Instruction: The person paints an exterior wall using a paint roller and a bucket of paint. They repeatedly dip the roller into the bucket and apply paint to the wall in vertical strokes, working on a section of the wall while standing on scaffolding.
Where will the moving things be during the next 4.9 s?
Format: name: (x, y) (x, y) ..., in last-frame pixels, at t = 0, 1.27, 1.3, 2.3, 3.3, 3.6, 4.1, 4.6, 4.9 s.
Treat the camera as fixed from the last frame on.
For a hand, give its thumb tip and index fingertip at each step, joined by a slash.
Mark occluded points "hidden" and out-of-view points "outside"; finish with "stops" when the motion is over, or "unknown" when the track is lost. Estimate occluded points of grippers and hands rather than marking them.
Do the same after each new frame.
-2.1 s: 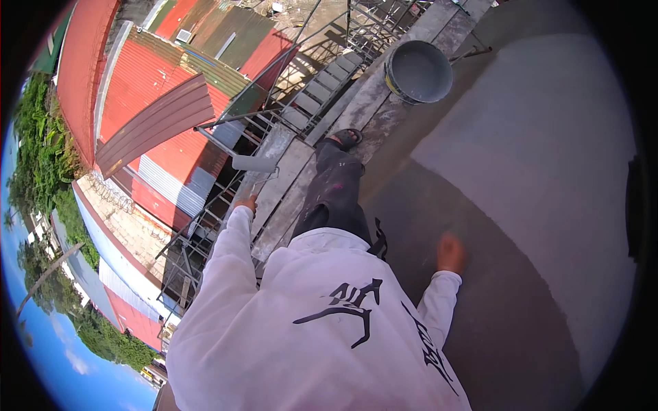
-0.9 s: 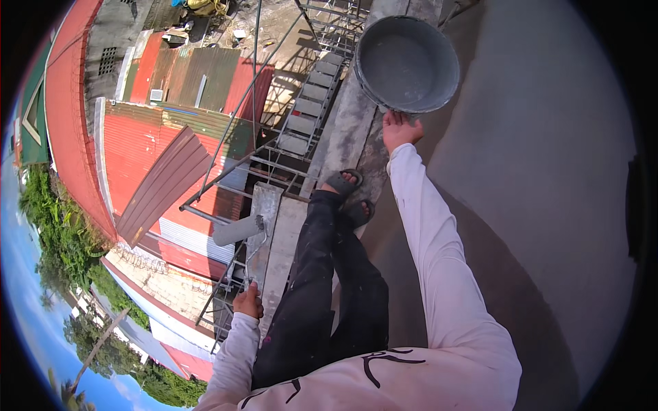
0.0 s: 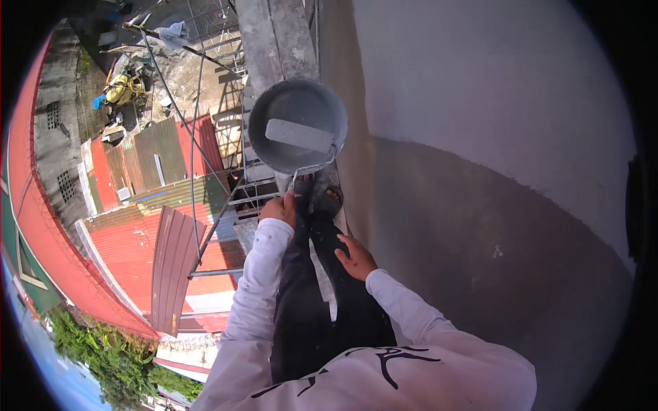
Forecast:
paint roller: (299, 136) (302, 110) (307, 106) (303, 112) hidden hidden (412, 171) (554, 355) (553, 319)
left hand: (291, 191)/(288, 208) (301, 131)/(289, 141) (301, 132)/(289, 140) (291, 158)/(283, 173) (444, 150)/(422, 148) (434, 144)/(409, 145) (355, 239)/(330, 248) outside/(395, 404) (489, 371)/(448, 353)
right hand: (337, 251)/(341, 235) (335, 290)/(352, 274) (335, 289)/(352, 274) (449, 337)/(451, 317) unknown

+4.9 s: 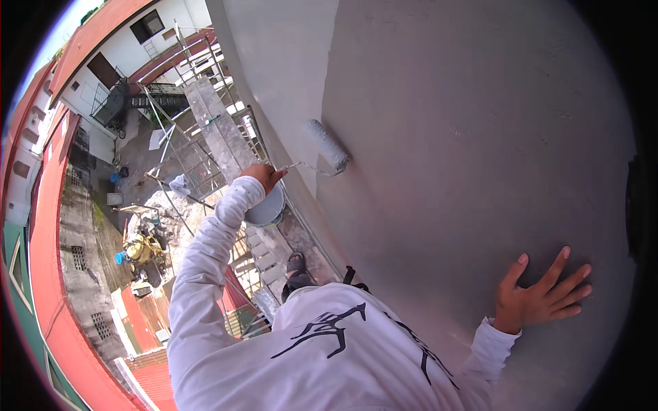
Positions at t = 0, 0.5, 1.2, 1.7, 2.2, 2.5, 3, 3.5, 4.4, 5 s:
paint roller: (327, 145) (334, 121) outside hidden hidden hidden hidden outside (317, 163) (315, 197)
left hand: (285, 172)/(270, 180) (283, 151)/(266, 162) (282, 28)/(276, 62) unknown
right hand: (530, 256)/(568, 244) (531, 252)/(572, 245) (530, 258)/(570, 249) (525, 255)/(563, 246) (516, 256)/(554, 245) (518, 257)/(554, 248) (531, 257)/(566, 247) (532, 253)/(570, 245) unknown

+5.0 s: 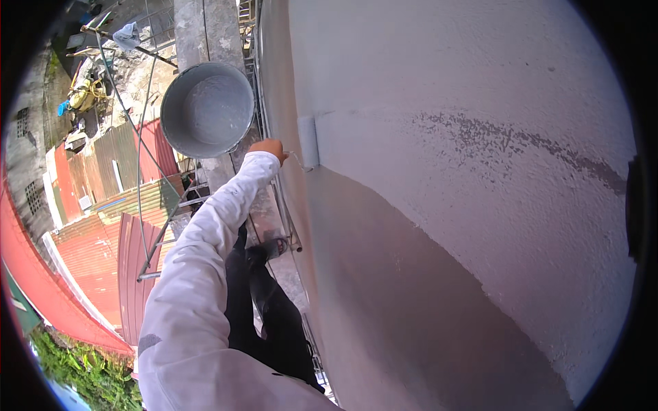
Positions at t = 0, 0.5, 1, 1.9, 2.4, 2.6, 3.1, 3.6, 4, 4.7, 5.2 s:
paint roller: (309, 142) (296, 140) (333, 150) hidden hidden hidden hidden hidden hidden hidden hidden
left hand: (286, 157)/(274, 153) (284, 144)/(281, 143) (301, 176)/(285, 165) unknown

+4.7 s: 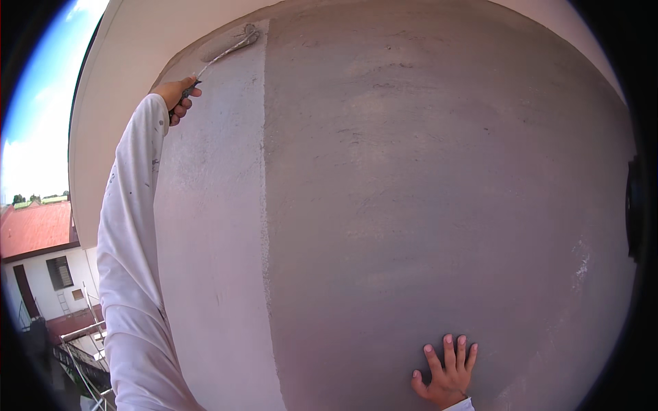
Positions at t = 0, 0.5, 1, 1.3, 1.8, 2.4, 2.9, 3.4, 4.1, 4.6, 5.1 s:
paint roller: (228, 45) (222, 107) (216, 209) (232, 291) (244, 386) outside outside outside (239, 394) (214, 321) (192, 195)
left hand: (194, 79)/(197, 98) (192, 164)/(198, 184) (191, 275)/(201, 292) (209, 348)/(216, 360) outside outside outside outside outside (190, 363)/(193, 373) (169, 243)/(173, 260)
right hand: (420, 373)/(431, 346) (424, 375)/(431, 348) (444, 336)/(459, 302) (451, 327)/(469, 289) (413, 351)/(432, 320) (350, 383)/(352, 363) (333, 393)/(330, 376) (339, 392)/(339, 375) (395, 361)/(419, 335) (408, 355)/(434, 329) (414, 351)/(447, 323)

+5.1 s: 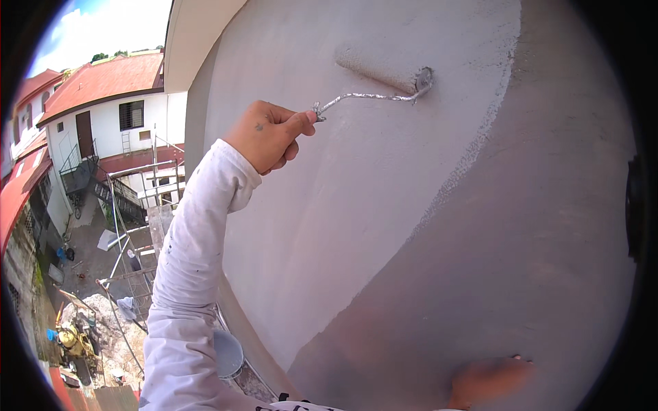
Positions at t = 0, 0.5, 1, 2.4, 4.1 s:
paint roller: (383, 67) outside outside (271, 297) (271, 350)
left hand: (317, 114)/(307, 138) outside outside (242, 320)/(240, 323) (263, 358)/(263, 359)
right hand: (485, 360)/(523, 354) (482, 366)/(518, 359) (483, 365)/(519, 358) (438, 350)/(470, 343) (383, 350)/(403, 342)

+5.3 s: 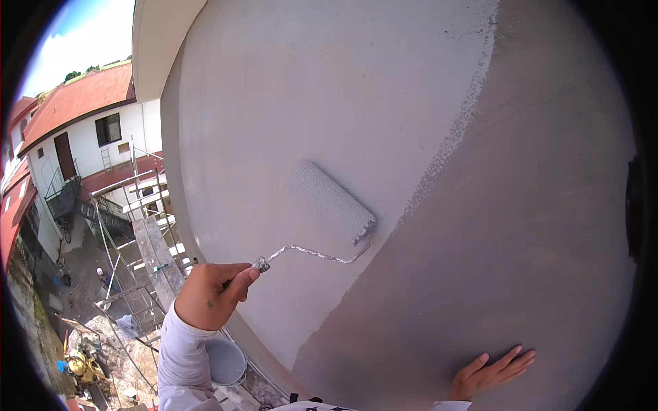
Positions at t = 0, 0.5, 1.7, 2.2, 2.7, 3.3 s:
paint roller: (333, 200) outside outside outside (442, 68) (309, 291)
left hand: (255, 271)/(246, 292) (379, 56)/(372, 96) outside/(410, 6) outside (388, 174)/(384, 194) (267, 340)/(266, 347)
right hand: (491, 355)/(524, 345) (487, 357)/(520, 348) (483, 356)/(515, 346) (486, 358)/(518, 348) (488, 358)/(521, 348) (444, 354)/(469, 331)

